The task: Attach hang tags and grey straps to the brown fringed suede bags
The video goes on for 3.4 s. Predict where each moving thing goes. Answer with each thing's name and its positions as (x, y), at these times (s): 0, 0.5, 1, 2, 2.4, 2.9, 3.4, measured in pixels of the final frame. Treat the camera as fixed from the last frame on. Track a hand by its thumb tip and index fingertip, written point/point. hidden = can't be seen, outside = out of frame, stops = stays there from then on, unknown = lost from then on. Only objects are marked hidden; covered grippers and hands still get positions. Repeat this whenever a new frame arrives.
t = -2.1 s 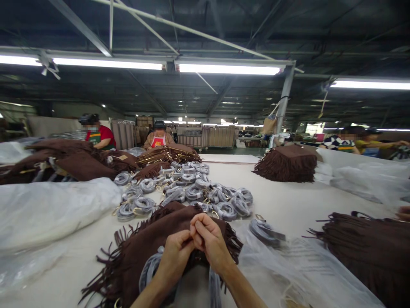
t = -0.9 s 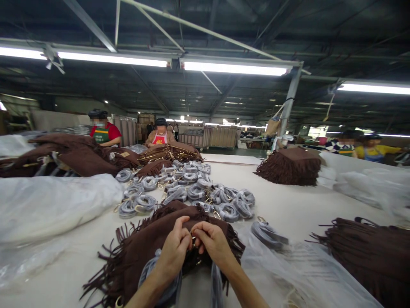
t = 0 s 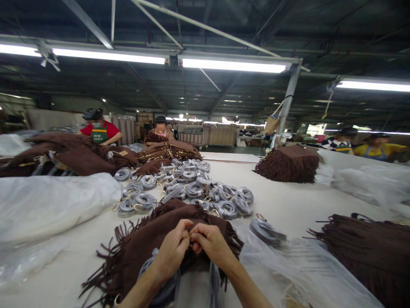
brown fringed suede bag: (163, 241) (164, 242) (168, 241) (167, 246) (172, 244) (163, 249) (165, 253)
coiled grey strap: (158, 278) (158, 281) (157, 290) (170, 258) (173, 250) (158, 276) hidden
left hand: (189, 239)/(194, 228) (189, 241)/(194, 232) (171, 238)/(178, 234) (148, 240)/(158, 239) (146, 240)/(157, 234) (138, 231)/(143, 239) (141, 247)/(147, 253)
right hand: (193, 235)/(189, 242) (194, 238)/(192, 247) (164, 296)/(172, 290) unknown

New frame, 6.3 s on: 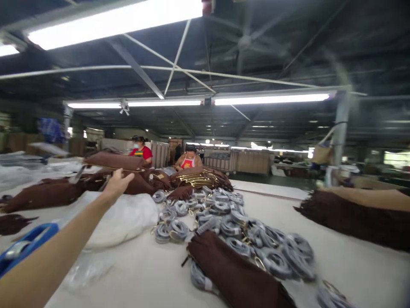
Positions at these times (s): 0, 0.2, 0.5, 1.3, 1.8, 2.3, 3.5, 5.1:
brown fringed suede bag: (234, 272) (235, 274) (236, 277) (228, 266) (227, 290) (217, 282) (214, 293) (209, 284)

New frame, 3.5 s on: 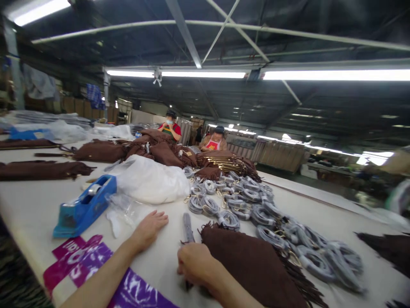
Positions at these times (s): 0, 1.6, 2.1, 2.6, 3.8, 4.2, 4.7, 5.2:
brown fringed suede bag: (250, 267) (245, 258) stops
coiled grey strap: (197, 204) (200, 203) (193, 220) (197, 212) hidden outside outside (245, 298)
thin plastic loop fastener: hidden hidden hidden hidden (288, 290) (282, 277) (289, 264) (273, 270)
left hand: (159, 225)/(170, 223) (205, 212)/(213, 207) (185, 207)/(192, 211) (208, 204)/(208, 210) (276, 290)/(269, 306) (258, 298)/(266, 296) (285, 297)/outside (255, 255)/(251, 270)

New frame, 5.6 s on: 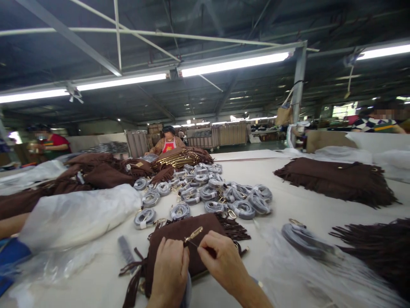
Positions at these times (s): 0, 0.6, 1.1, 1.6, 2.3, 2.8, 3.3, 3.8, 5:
coiled grey strap: (184, 289) (189, 296) outside outside outside stops
left hand: (185, 248)/(187, 260) (193, 244)/(193, 260) (197, 229)/(191, 249) (172, 273)/(180, 274) (175, 232)/(172, 241) (174, 234)/(172, 243) (172, 236)/(171, 242) (172, 239)/(172, 245) (160, 270)/(176, 258)
right hand: (203, 248)/(204, 259) (201, 251)/(199, 256) (196, 251)/(196, 260) (218, 243)/(221, 248) (196, 259)/(194, 267) (177, 261)/(182, 268) (192, 271)/(186, 281) (179, 264)/(178, 268) (182, 268)/(176, 268)

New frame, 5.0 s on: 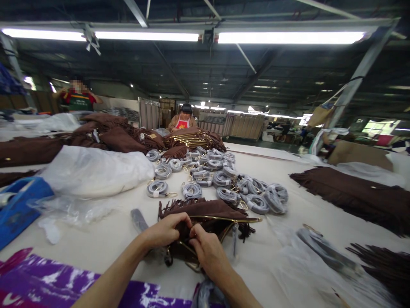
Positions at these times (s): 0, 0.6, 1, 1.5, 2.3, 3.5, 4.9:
brown fringed suede bag: (202, 224) (202, 223) (205, 223) (203, 222) (211, 219) (206, 220) (203, 221)
left hand: (175, 238)/(190, 231) (180, 246)/(197, 229) (177, 245)/(200, 234) (188, 243)/(193, 244) (201, 231)/(200, 240) (204, 238)/(202, 248) (193, 239)/(206, 242)
right hand: (194, 241)/(190, 240) (194, 243)/(194, 240) (196, 242)/(196, 236) (197, 238)/(200, 233) (219, 231)/(209, 233) (213, 241)/(211, 248) (214, 249)/(211, 241)

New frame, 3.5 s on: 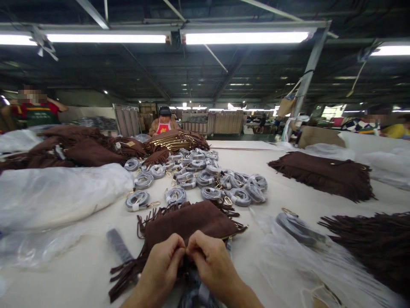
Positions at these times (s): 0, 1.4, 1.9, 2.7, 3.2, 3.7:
brown fringed suede bag: (186, 229) (185, 230) (171, 230) (159, 243) (154, 247) (171, 226)
left hand: (184, 250)/(184, 261) (174, 253)/(187, 254) unknown
right hand: (194, 251)/(192, 259) (200, 257)/(196, 249) (200, 246)/(198, 246) (213, 236)/(213, 235) (209, 239)/(207, 241) (211, 204)/(214, 208)

